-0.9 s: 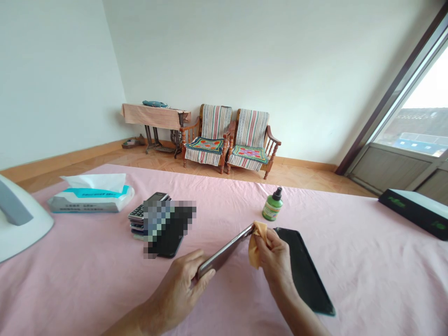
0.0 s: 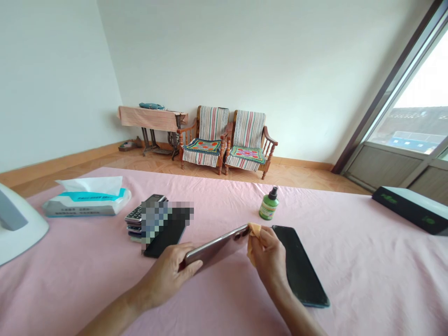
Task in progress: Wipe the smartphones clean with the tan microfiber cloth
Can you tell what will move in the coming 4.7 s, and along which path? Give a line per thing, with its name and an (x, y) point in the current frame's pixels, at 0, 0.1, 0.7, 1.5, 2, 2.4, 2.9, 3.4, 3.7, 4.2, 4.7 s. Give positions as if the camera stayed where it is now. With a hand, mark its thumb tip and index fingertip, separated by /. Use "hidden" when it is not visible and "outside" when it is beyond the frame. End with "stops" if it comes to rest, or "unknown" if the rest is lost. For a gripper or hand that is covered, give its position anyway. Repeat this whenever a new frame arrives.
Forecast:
silver-gold smartphone: (218, 249) (216, 248) (217, 246) (216, 247) (213, 240) (217, 246) (217, 246) (221, 253) (226, 264) stops
tan microfiber cloth: (253, 236) (252, 248) (251, 240) (251, 252) (255, 243) (246, 245) (251, 248) (255, 235) (250, 237) (252, 241) (257, 244)
left hand: (203, 261)/(198, 273) (200, 257)/(196, 265) (202, 258)/(210, 244) (200, 257)/(207, 243) (199, 249)/(198, 245) (201, 252)/(198, 253) (203, 254)/(200, 253) (211, 264)/(209, 265) (216, 284)/(214, 283) (213, 266)/(217, 262) (214, 293)/(219, 246)
right hand: (253, 234)/(247, 238) (252, 237)/(249, 246) (254, 239)/(248, 247) (253, 243)/(254, 252) (255, 236)/(249, 243) (248, 244)/(237, 241) (252, 238)/(249, 244) (257, 233)/(250, 231) (252, 237)/(246, 241) (252, 235)/(248, 240) (253, 234)/(251, 239)

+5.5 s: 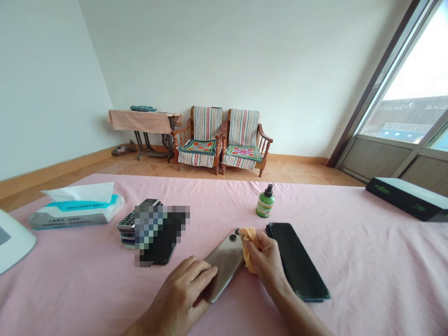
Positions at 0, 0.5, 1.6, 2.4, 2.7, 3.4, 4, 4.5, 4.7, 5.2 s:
silver-gold smartphone: (224, 264) (225, 261) (225, 250) (223, 250) (224, 252) (224, 256) (225, 255) (221, 251) (221, 250) (216, 252)
tan microfiber cloth: (248, 246) (237, 257) (223, 266) (230, 247) (247, 229) (250, 229) (245, 234) (214, 269) (224, 257) (235, 250)
left hand: (201, 291)/(223, 275) (202, 287)/(222, 277) (201, 279)/(216, 271) (201, 277)/(215, 271) (203, 277)/(216, 271) (204, 281)/(216, 280) (207, 279)/(218, 278) (207, 278)/(215, 279) (209, 272)/(217, 266) (200, 273)/(211, 260)
right hand: (246, 237)/(244, 243) (244, 262)/(232, 264) (233, 273)/(216, 259) (240, 254)/(224, 246) (250, 235)/(242, 235) (252, 229)/(245, 233) (250, 240)/(239, 235) (226, 277)/(207, 263) (234, 266)/(217, 253) (234, 256)/(225, 257)

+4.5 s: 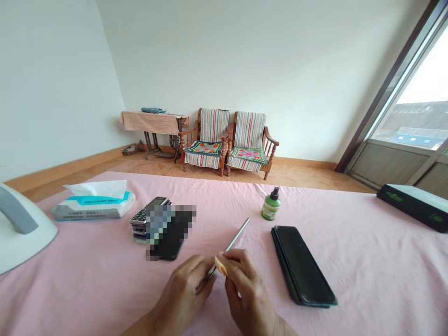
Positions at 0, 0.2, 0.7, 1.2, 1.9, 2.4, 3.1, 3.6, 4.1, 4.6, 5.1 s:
silver-gold smartphone: (227, 249) (227, 249) (223, 250) (220, 244) (222, 244) (219, 244) (220, 246) (220, 247) (229, 262) stops
tan microfiber cloth: (221, 266) (230, 255) (241, 249) (243, 253) (217, 278) (222, 284) (204, 290) (221, 287) (242, 259) (233, 268) (230, 266)
left hand: (213, 274)/(221, 275) (215, 269)/(223, 264) (207, 268)/(218, 257) (205, 259)/(215, 249) (211, 259)/(219, 254) (212, 258)/(216, 252) (209, 262)/(219, 257) (212, 263)/(218, 259) (220, 289)/(230, 287) (223, 306)/(229, 274) (222, 299)/(229, 276)
right hand: (232, 275)/(215, 259) (240, 264)/(224, 251) (240, 254)/(231, 255) (248, 260)/(234, 253) (232, 292)/(216, 266) (234, 293)/(218, 269) (221, 301)/(204, 276) (233, 291)/(215, 274) (248, 260)/(235, 256) (239, 270)/(224, 272) (241, 274)/(223, 271)

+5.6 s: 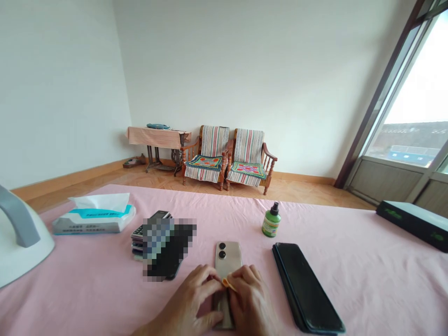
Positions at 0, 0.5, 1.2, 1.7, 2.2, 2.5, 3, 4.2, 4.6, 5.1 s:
tan microfiber cloth: (227, 283) (229, 273) (225, 255) (225, 254) (226, 257) (225, 250) (226, 254) (220, 247) (219, 248) (217, 256)
left hand: (222, 318)/(232, 296) (221, 316)/(232, 294) (223, 318)/(231, 296) (220, 317)/(229, 297) (219, 319)/(230, 298) (220, 316)/(231, 297) (223, 326)/(231, 297) outside/(229, 298) outside/(230, 297) outside/(230, 295)
right hand: (236, 292)/(224, 292) (237, 281)/(225, 283) (230, 259)/(222, 261) (231, 258)/(222, 263) (231, 259)/(222, 266) (232, 255)/(222, 258) (232, 256)/(223, 261) (227, 253)/(216, 246) (226, 253)/(216, 250) (219, 263)/(217, 267)

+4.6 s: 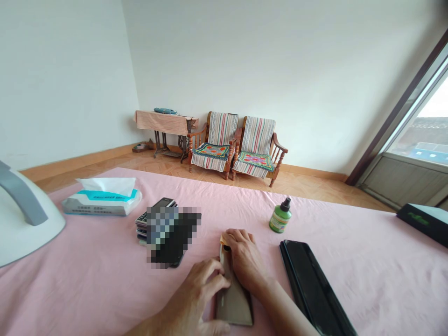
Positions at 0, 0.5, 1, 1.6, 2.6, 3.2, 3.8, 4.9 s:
tan microfiber cloth: (224, 241) (222, 249) (222, 245) (223, 240) (228, 248) (225, 249) (233, 245) (224, 241)
right hand: (231, 246)/(221, 242) (224, 256)/(222, 260) (225, 252)/(220, 250) (228, 247)/(221, 242) (236, 255)/(226, 256) (232, 254)/(223, 254) (240, 246)/(232, 248) (228, 245)/(221, 241)

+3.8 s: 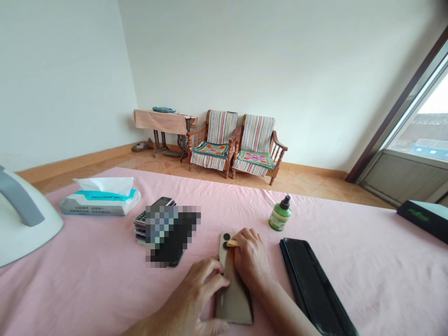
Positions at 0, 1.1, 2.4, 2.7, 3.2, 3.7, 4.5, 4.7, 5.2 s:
tan microfiber cloth: (232, 244) (223, 240) (239, 241) (238, 242) (237, 240) (245, 244) (235, 259) (235, 278) (227, 263)
left hand: outside/(235, 290) (228, 335)/(235, 290) outside/(233, 292) outside/(234, 289) outside/(234, 289) outside/(234, 289) outside/(225, 265) stops
right hand: (239, 244)/(231, 246) (227, 243)/(220, 240) (245, 241)/(235, 242) (245, 243)/(239, 253) (246, 241)/(239, 249) (253, 250)/(246, 251) (243, 262)/(235, 272) (244, 285)/(236, 296) (234, 263)/(226, 273)

